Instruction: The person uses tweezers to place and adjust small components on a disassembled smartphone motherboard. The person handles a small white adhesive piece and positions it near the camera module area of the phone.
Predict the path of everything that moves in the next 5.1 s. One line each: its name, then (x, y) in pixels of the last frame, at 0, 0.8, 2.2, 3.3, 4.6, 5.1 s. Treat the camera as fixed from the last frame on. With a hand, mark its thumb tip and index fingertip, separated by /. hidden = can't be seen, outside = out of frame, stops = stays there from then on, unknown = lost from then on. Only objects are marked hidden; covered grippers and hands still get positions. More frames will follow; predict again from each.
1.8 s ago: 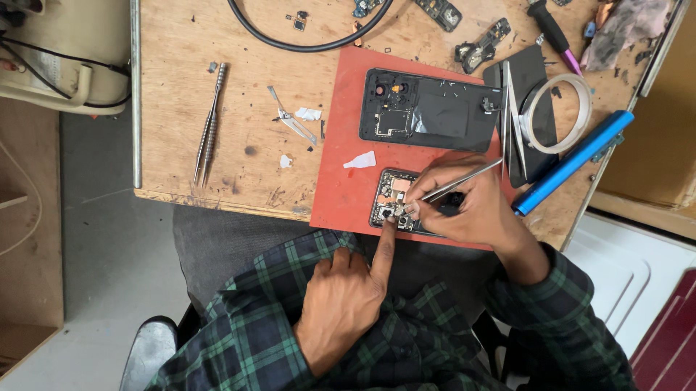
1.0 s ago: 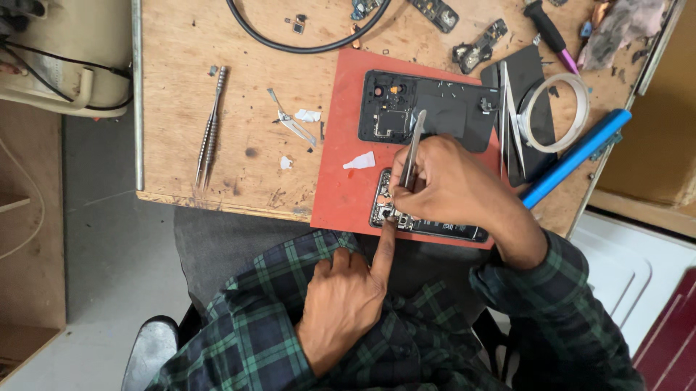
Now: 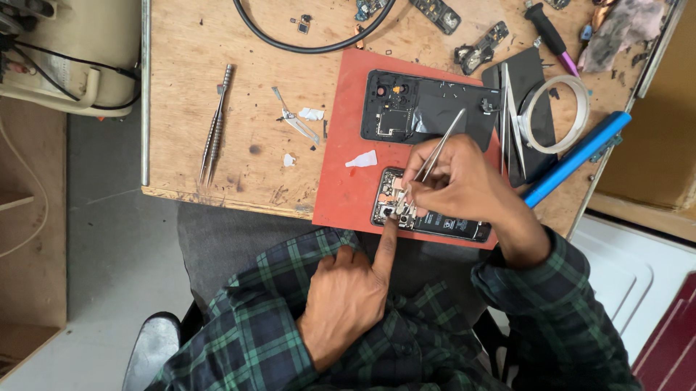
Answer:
smooth silver tweezers: (435, 154) (435, 160) (441, 164) (503, 190) (423, 281) (422, 278)
left hand: (374, 279)/(385, 220) (377, 281)/(386, 219) (378, 282)/(387, 220) (378, 275)/(392, 221) (376, 227)/(393, 182) (390, 212)/(376, 208)
right hand: (412, 191)/(409, 189) (412, 196)/(408, 191) (415, 198)/(412, 194) (455, 194)/(451, 181) (403, 247)/(414, 248) (404, 247)/(415, 244)

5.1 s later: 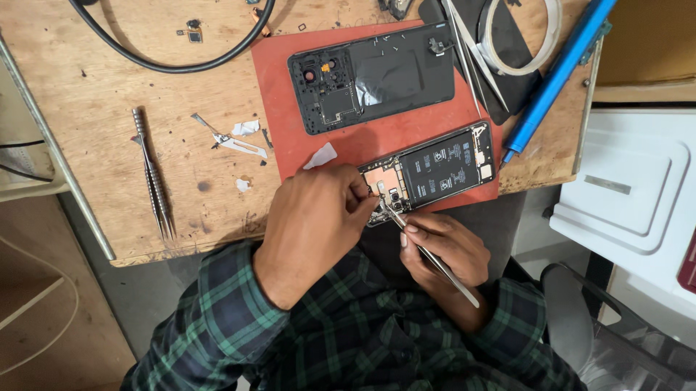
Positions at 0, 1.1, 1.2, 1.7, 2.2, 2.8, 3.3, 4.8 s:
smooth silver tweezers: (430, 255) (425, 259) (428, 259) (428, 259) (427, 258) (416, 264) (424, 263) (419, 265)

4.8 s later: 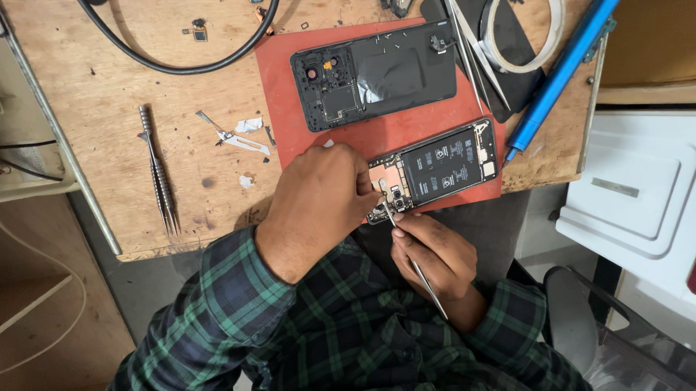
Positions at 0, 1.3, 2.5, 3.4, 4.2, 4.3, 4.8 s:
smooth silver tweezers: (416, 264) (414, 262) (426, 254) (412, 263) (409, 260) (408, 260) (415, 262)
left hand: (373, 197)/(357, 192) (367, 204)/(365, 195) (373, 227)/(366, 173) (369, 228)/(361, 191) (370, 230)/(370, 192) (370, 226)/(379, 196) (371, 230)/(375, 201)

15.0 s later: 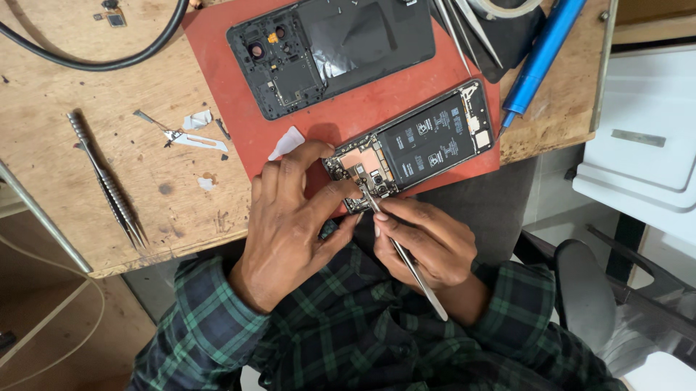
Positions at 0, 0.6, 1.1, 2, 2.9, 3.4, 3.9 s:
left hand: (351, 221)/(355, 186) (352, 221)/(354, 188) (350, 221)/(354, 188) (348, 218)/(344, 176) (348, 220)/(348, 179) (350, 222)/(359, 185) (351, 225)/(360, 185)

